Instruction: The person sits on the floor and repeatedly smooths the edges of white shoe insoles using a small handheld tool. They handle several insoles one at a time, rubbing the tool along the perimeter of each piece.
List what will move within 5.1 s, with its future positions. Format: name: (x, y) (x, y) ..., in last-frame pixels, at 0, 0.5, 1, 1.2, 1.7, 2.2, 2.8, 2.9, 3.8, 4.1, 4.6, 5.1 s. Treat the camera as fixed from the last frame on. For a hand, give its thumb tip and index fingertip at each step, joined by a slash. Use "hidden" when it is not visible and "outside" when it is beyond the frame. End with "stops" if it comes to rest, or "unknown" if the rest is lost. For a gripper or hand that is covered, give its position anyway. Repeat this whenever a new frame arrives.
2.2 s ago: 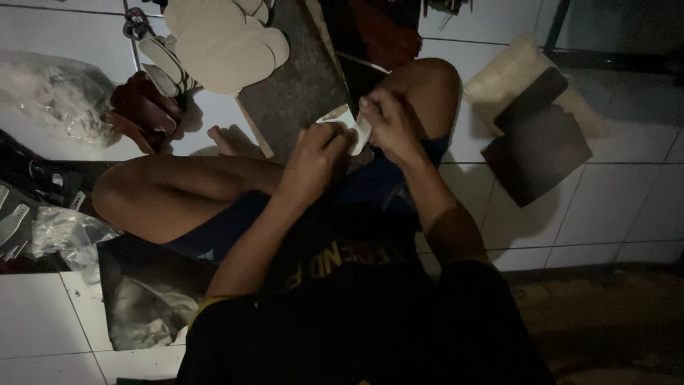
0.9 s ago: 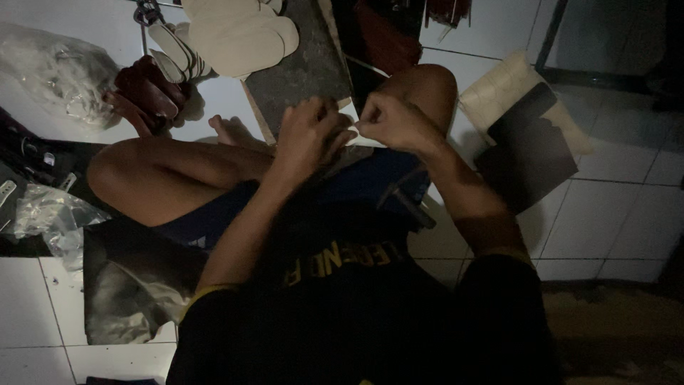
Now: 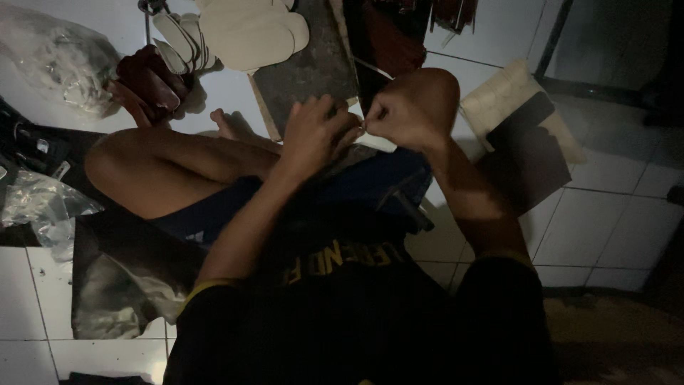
white insole: (369, 138) (370, 139) (371, 141) (372, 145) (369, 147) (368, 147) (365, 145) (363, 145) (359, 146) (360, 146) (356, 147) (354, 147)

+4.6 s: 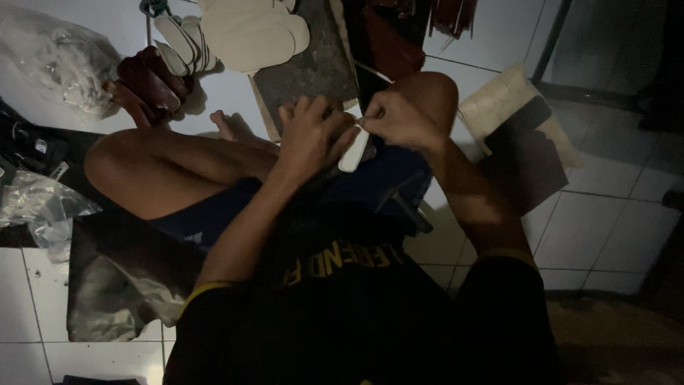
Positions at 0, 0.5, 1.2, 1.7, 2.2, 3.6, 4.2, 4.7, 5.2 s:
white insole: (355, 148) (353, 148) (353, 148) (355, 146) (360, 139) (353, 133) (358, 130) (356, 126) (351, 125)
small dark hammer: (407, 205) (407, 205) (407, 205) (407, 205) (407, 205) (372, 138) (381, 130) (392, 132) (410, 126)
left hand: (354, 132)/(349, 119) (352, 134)/(345, 119) (352, 135)/(347, 125) (354, 136)/(352, 129) (347, 149)/(351, 141) (340, 145)/(344, 135) (351, 144)/(350, 132) (355, 138)/(351, 128) (344, 146)/(349, 117)
right hand: (360, 122)/(369, 124) (359, 125)/(368, 125) (359, 124)/(369, 125) (356, 124)/(367, 124) (356, 125)/(369, 126) (370, 147)/(373, 138) (380, 138)/(376, 134) (379, 141)/(376, 133) (398, 140)/(395, 125)

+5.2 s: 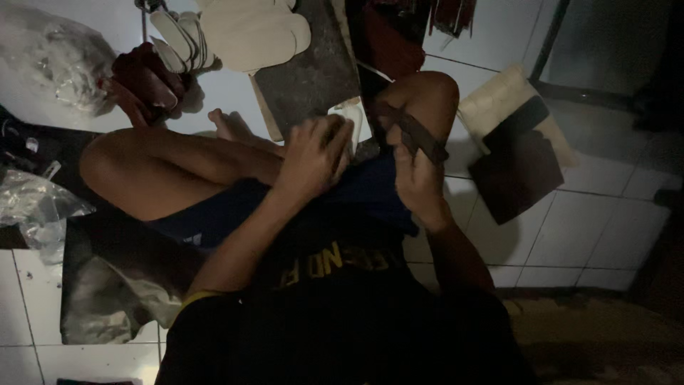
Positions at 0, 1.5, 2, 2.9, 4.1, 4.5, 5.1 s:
white insole: (352, 128) (353, 113) (341, 142) hidden hidden hidden hidden
small dark hammer: (411, 130) (373, 158) (385, 181) (403, 215) (395, 216) stops
left hand: (345, 149)/(350, 120) (349, 116)/(350, 105) (324, 150)/(325, 127) (244, 78)/(256, 32) (318, 148)/(329, 129) (326, 153)/(332, 124) (336, 148)/(338, 128)
right hand: (399, 144)/(396, 129) (366, 171)/(371, 166) (398, 208)/(422, 204) (397, 199)/(408, 191) (377, 154)/(387, 145) (348, 139)/(349, 114) (352, 135)/(347, 121)

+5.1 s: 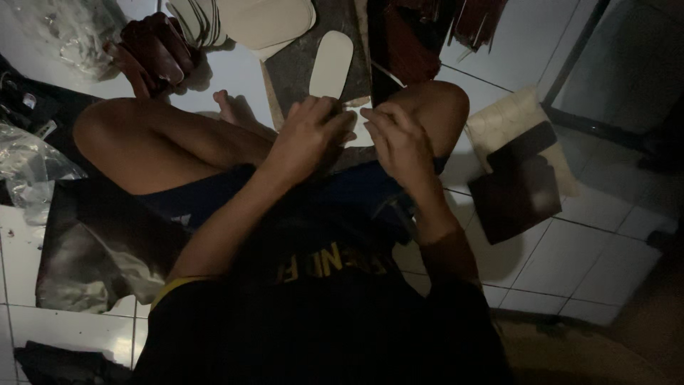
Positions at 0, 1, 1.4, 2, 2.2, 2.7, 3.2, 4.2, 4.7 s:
white insole: (360, 126) (377, 119) (377, 126) (381, 126) (376, 135) (377, 135) (376, 137) (381, 139) (379, 142)
left hand: (348, 137)/(353, 116) (359, 137)/(368, 123) (359, 136)/(368, 124) (363, 128)/(374, 115) (361, 122)/(365, 113) (361, 134)/(356, 116) (365, 135)/(358, 118) stops
right hand: (366, 126)/(363, 111) (378, 104)/(379, 105) (382, 101)/(378, 105) (382, 115)/(381, 107) (379, 122)/(381, 120) (378, 122)/(388, 127) (376, 122)/(385, 124) (369, 120)/(379, 124) (370, 122)/(379, 124)

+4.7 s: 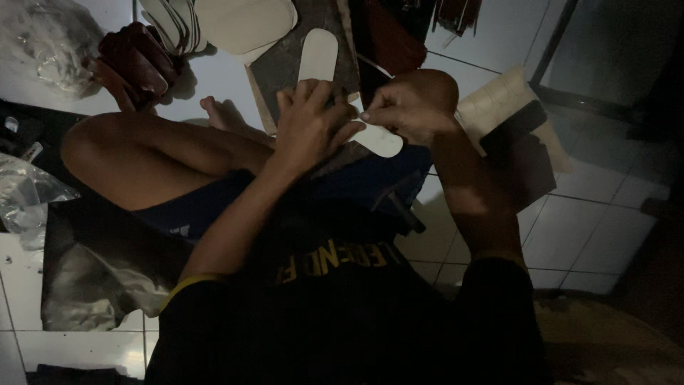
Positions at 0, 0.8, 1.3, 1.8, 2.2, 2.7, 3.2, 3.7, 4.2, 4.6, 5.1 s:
white insole: (373, 137) (370, 144) (368, 146) (368, 146) (367, 148) (360, 150) (357, 150) (353, 150) (353, 147) (353, 145) (353, 129)

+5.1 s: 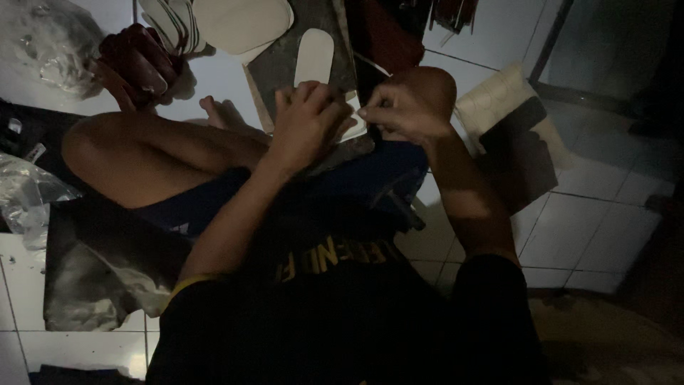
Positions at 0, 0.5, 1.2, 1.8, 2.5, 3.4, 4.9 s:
small dark hammer: (399, 203) (399, 203) (399, 203) (399, 203) (399, 203) (406, 203) (379, 128)
white insole: (353, 128) (358, 133) (357, 129) (365, 123) (368, 129) (360, 127) (358, 135)
left hand: (350, 124)/(346, 108) (351, 132)/(349, 118) (341, 136)/(349, 123) (344, 138)/(356, 121) (354, 142)/(364, 127) (340, 150)/(353, 129) (343, 151)/(348, 140)
right hand: (364, 112)/(373, 116) (363, 120)/(374, 122) (370, 121)/(387, 119) (373, 102)/(371, 113) (375, 98)/(373, 106) (395, 213)/(406, 199) (373, 146)/(383, 144)

